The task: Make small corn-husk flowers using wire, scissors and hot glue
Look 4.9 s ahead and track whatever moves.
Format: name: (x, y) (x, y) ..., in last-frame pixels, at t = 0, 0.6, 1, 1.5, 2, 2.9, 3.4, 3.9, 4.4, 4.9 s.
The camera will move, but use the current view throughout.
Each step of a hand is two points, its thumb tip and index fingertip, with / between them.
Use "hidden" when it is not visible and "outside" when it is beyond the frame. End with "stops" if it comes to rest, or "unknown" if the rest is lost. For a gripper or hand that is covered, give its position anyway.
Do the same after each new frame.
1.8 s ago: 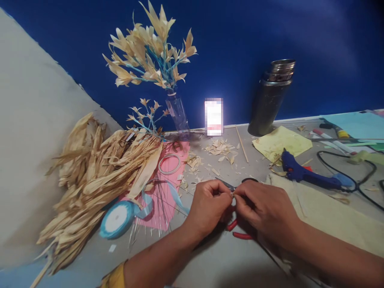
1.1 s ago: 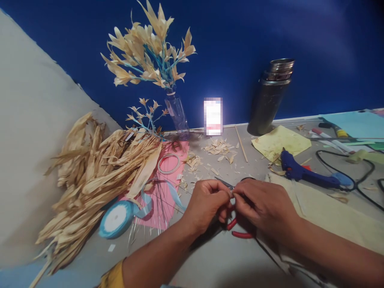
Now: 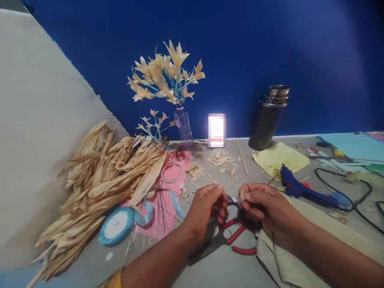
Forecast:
small corn-husk flower: hidden hidden hidden hidden hidden (229, 170) (239, 180) (241, 182) stops
small strip of white tape: (240, 199) (236, 206) (231, 202) (231, 194) (239, 191) (253, 174) (242, 186) (243, 187) (243, 188) hidden
left hand: (224, 186)/(229, 202) (242, 206)/(234, 205) (235, 204)/(227, 203) (240, 197)/(230, 195) (237, 199)/(228, 184) (229, 173)/(229, 176) (240, 188)/(234, 183) (248, 190)/(239, 185) (247, 187)/(239, 186) (250, 191)/(239, 190)
right hand: (241, 197)/(245, 206) (238, 199)/(244, 208) (243, 184)/(243, 190) (230, 195)/(233, 197) (238, 185)/(241, 193) (252, 171)/(254, 175) (242, 186)/(247, 193) (243, 187)/(247, 195) (243, 186)/(249, 194) (248, 189)/(249, 190)

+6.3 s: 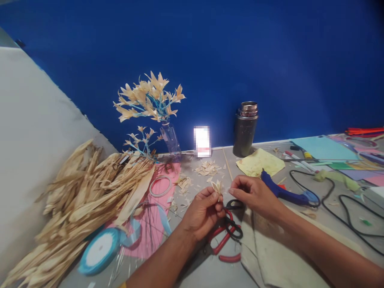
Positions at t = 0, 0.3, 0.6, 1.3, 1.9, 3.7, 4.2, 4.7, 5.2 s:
small strip of white tape: hidden hidden (227, 193) (227, 193) (228, 193) (220, 201) stops
left hand: (222, 195)/(217, 194) (219, 191)/(212, 193) (218, 190)/(213, 194) (217, 189)/(212, 195) (215, 188)/(211, 194) (221, 191)/(216, 195) (224, 196)/(217, 190) (221, 193)/(221, 192) (222, 202)/(221, 194)

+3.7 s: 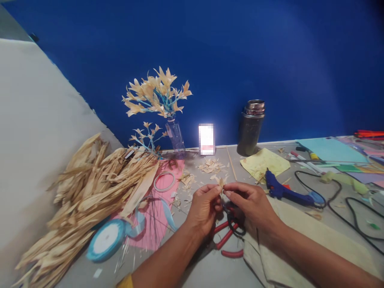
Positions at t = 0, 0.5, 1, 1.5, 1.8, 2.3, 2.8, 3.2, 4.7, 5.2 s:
left hand: (225, 188)/(220, 191) (229, 192)/(221, 186) (226, 189)/(225, 189) (226, 198)/(226, 190) (226, 188)/(223, 189) (231, 196)/(225, 193) (233, 195)/(225, 191) (234, 193)/(227, 195) (224, 190)/(216, 192) (227, 189)/(217, 191)

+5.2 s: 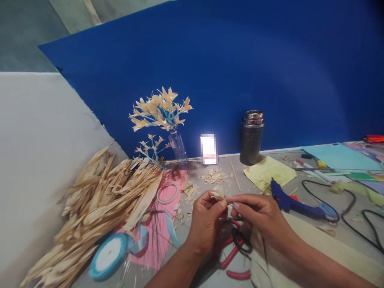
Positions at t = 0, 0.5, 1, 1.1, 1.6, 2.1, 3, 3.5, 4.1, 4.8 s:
small corn-husk flower: (220, 195) (223, 204) (226, 201) (225, 203) (225, 206) (227, 209) (232, 208) (228, 209) (237, 224) (236, 214)
left hand: (229, 201)/(220, 203) (233, 210)/(225, 210) (235, 208)/(231, 208) (236, 213)/(229, 211) (239, 208)/(232, 215) (240, 213)/(232, 214) (241, 222)/(235, 200) (236, 214)/(230, 215) (234, 223)/(238, 228) (242, 224)/(241, 224)
right hand: (233, 205)/(223, 204) (235, 204)/(231, 203) (232, 205)/(230, 205) (230, 208)/(231, 207) (231, 209)/(232, 207) (233, 209)/(234, 212) (233, 215)/(234, 216) (231, 207)/(230, 204) (233, 214)/(240, 215) (233, 205)/(240, 212)

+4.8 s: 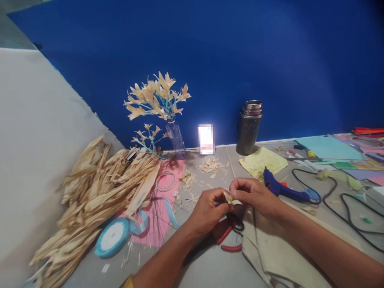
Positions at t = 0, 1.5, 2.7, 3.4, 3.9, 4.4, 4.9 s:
small corn-husk flower: (232, 199) (219, 191) (223, 188) (218, 190) (221, 189) stops
left hand: (237, 208)/(235, 207) (234, 200)/(225, 200) (229, 195)/(223, 197) (213, 187)/(217, 189) (216, 186)/(222, 193) (222, 192)/(222, 177) (217, 192)/(223, 192)
right hand: (229, 191)/(235, 197) (227, 196)/(226, 199) (224, 194)/(231, 204) (225, 198)/(225, 205) (228, 191)/(226, 193) (230, 187)/(235, 197) (229, 189)/(231, 197)

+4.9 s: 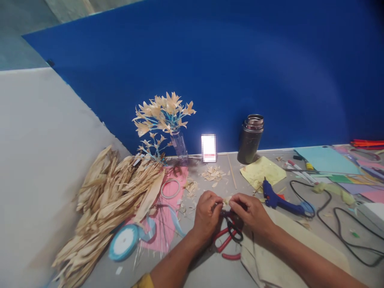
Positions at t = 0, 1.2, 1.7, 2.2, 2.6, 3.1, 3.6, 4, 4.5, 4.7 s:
small corn-husk flower: (226, 202) (211, 193) (222, 198) (227, 201) (225, 198) (214, 193) (181, 224) (197, 241) (193, 187) (203, 195)
left hand: (220, 204)/(225, 204) (214, 197)/(209, 198) (225, 202)/(223, 200) (227, 206)/(223, 196) (228, 205)/(230, 214) (220, 198)/(220, 200) (188, 230)/(187, 231) (202, 247)/(194, 244) (200, 191)/(201, 192) (206, 196)/(209, 199)
right hand: (230, 202)/(232, 210) (227, 205)/(227, 211) (227, 206)/(224, 205) (227, 206)/(232, 215) (227, 203)/(232, 214) (224, 213)/(229, 219) (228, 215)/(227, 220) (227, 219)/(235, 235) (223, 233)/(234, 245) (225, 231)/(228, 238)

